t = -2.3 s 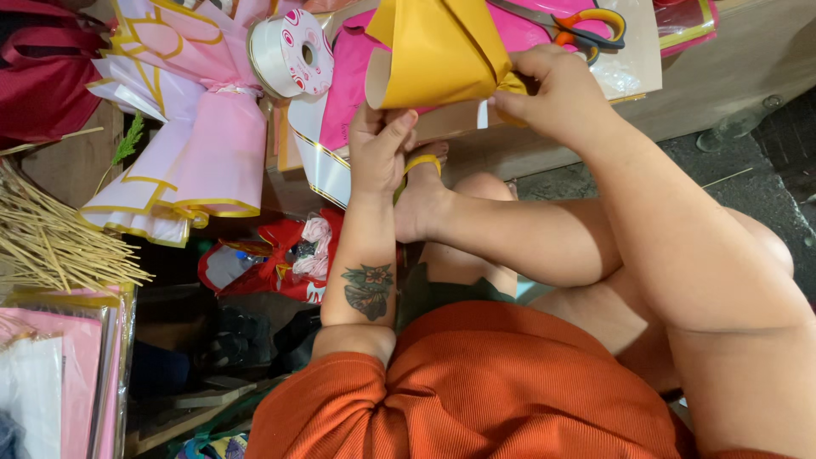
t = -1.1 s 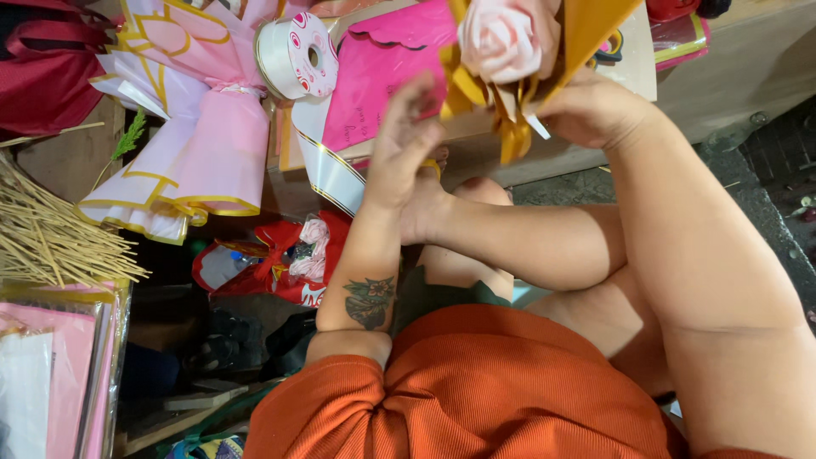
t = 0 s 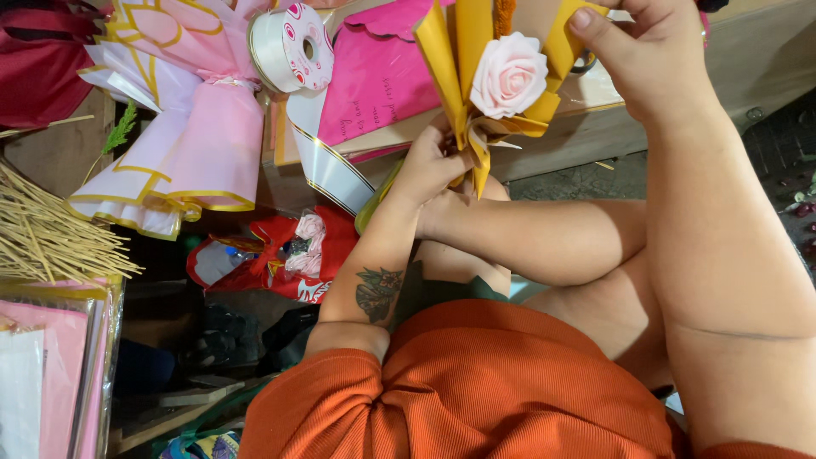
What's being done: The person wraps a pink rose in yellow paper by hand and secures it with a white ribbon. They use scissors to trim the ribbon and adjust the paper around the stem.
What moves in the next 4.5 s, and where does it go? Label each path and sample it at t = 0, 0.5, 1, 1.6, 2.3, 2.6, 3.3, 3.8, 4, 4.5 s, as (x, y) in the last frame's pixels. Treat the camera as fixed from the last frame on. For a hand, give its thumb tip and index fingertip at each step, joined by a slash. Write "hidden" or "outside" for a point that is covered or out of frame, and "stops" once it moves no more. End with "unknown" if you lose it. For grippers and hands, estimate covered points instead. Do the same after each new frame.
pink rose bouquet in yellow paper: (500, 79) (502, 75) (502, 92) (514, 92) (368, 79) (360, 82) (362, 79) (354, 75) (355, 80) (400, 63)
left hand: (484, 153)/(474, 116) (491, 140)/(479, 105) (486, 158)/(475, 119) (502, 169)/(498, 144) (409, 94)/(417, 89) (404, 96)/(414, 93) (407, 94)/(416, 91) (396, 89)/(400, 84) (400, 94)/(407, 91) (438, 106)/(436, 93)
right hand: (577, 15)/(579, 3) (615, 10)/(625, 4) outside outside (507, 130)/(497, 133) (466, 122)/(472, 122) (479, 125)/(482, 128) (472, 122)/(479, 125) (484, 115)/(481, 116) (467, 123)/(463, 88)

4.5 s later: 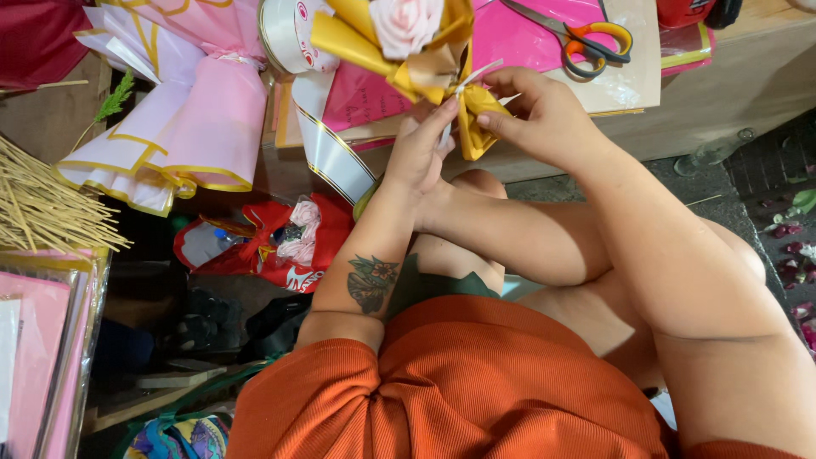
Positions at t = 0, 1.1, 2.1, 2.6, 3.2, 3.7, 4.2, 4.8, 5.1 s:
pink rose bouquet in yellow paper: (421, 54) (460, 83) (474, 84) (462, 81) (520, 41) (556, 33) (556, 37) (580, 25) (588, 23)
left hand: (455, 100)/(453, 87) (472, 130)/(472, 129) (468, 139)/(468, 141) (461, 135)/(462, 128) (475, 129)/(464, 112) (446, 130)/(448, 132) (471, 122)/(461, 136) (477, 124)/(480, 122) (462, 97)/(461, 93)
right hand: (484, 119)/(482, 84) (497, 102)/(509, 108) (498, 120)/(508, 123) (470, 133)/(477, 130) (493, 92)/(501, 90) (514, 80)/(508, 65) (507, 73)/(487, 64) (530, 61)/(522, 42) (533, 51)/(501, 34)

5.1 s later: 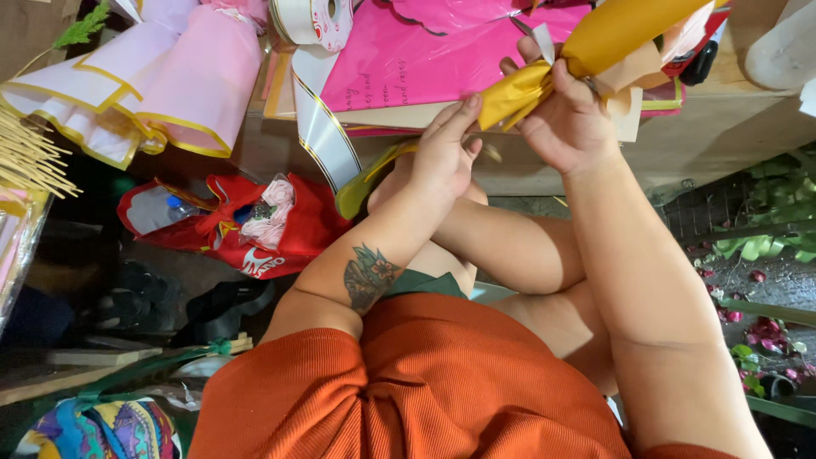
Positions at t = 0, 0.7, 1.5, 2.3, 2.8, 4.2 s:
pink rose bouquet in yellow paper: (606, 51) (617, 31) (567, 52) (545, 48) (550, 50) (577, 27)
left hand: (476, 98)/(473, 95) (528, 151)/(529, 148) (500, 127)/(501, 111) (485, 112)/(477, 105) (485, 104)/(484, 89) (538, 164)/(548, 160)
right hand: (558, 65)/(528, 44) (590, 53)/(559, 29) (519, 85)/(515, 81) (500, 98)/(508, 87) (497, 96)/(508, 97) (553, 62)/(549, 64)

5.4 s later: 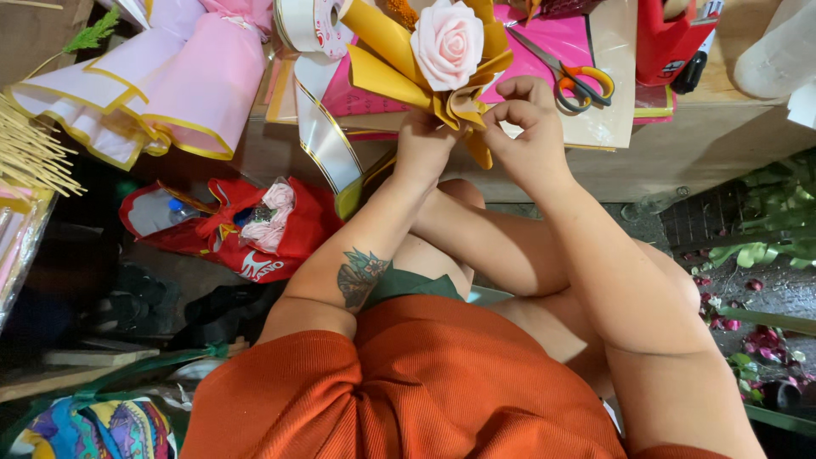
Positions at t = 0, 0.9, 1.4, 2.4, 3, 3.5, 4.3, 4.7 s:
pink rose bouquet in yellow paper: (440, 70) (369, 70) (375, 74) (545, 60) (575, 58) (538, 54) (535, 47) (542, 55)
left hand: (471, 111)/(466, 98) (415, 79)/(412, 79) (424, 90)/(420, 86) (471, 108)/(460, 89) (480, 114)/(475, 100) (466, 116)/(471, 109) (471, 111)/(462, 108) (474, 105)/(461, 113)
right hand: (487, 120)/(488, 125) (478, 127)/(485, 118) (488, 115)/(497, 112) (506, 116)/(507, 99) (500, 109)/(507, 75) (486, 116)/(495, 95) (476, 118)/(482, 110) (478, 117)/(485, 110)

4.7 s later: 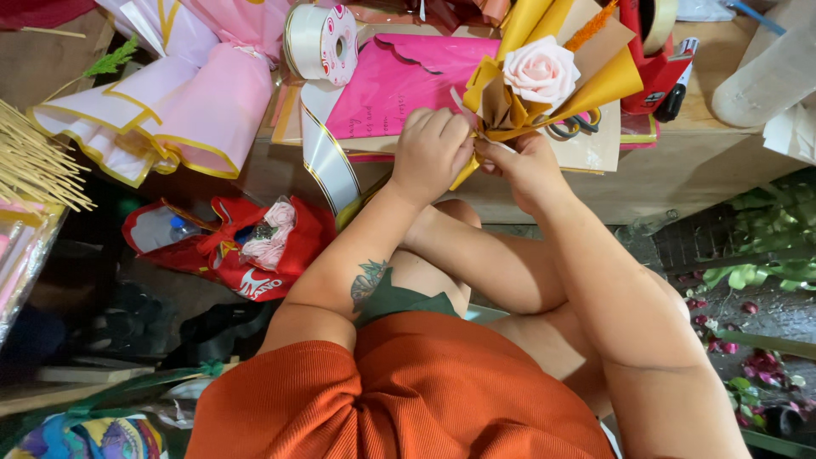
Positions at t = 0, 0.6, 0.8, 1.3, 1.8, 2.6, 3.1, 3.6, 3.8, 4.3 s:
pink rose bouquet in yellow paper: (533, 87) (549, 81) (579, 78) (580, 69) (593, 63) (606, 66) (617, 64) (560, 74) (545, 64) (511, 57)
left hand: (471, 131)/(458, 139) (476, 125)/(473, 123) (462, 127)/(464, 118) (486, 142)/(482, 154) (466, 143)/(475, 145) (487, 141)/(478, 142) (456, 125)/(446, 128) (480, 128)/(474, 125) (475, 130)/(469, 127) (473, 135)/(467, 107)
right hand: (474, 143)/(482, 136) (484, 131)/(493, 123) (509, 108)/(529, 106) (523, 110)/(527, 110) (535, 103)/(538, 99) (537, 95)/(551, 91) (556, 93)/(566, 98) (495, 119)/(515, 101) (499, 115)/(510, 109) (503, 122)/(512, 123)

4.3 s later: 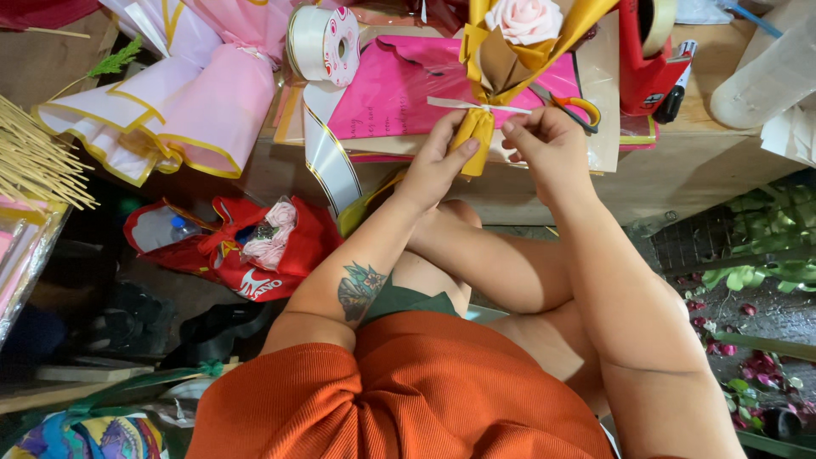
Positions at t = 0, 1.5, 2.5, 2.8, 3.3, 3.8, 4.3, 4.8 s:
pink rose bouquet in yellow paper: (513, 57) (534, 76) (505, 59) (554, 71) (567, 82) (559, 98) (538, 93) (540, 88)
left hand: (474, 134)/(468, 107) (487, 160)/(477, 113) (460, 147)/(463, 110) (474, 147)/(454, 125) (470, 138)/(463, 119) (475, 137)/(470, 124) (490, 132)/(479, 124) (468, 132)/(466, 143)
right hand: (504, 121)/(513, 123) (511, 128)/(510, 132) (508, 119)/(496, 118) (509, 122)/(518, 99) (497, 129)/(505, 106) (484, 147)/(495, 106) (482, 145)/(489, 112) (488, 136)/(491, 110)

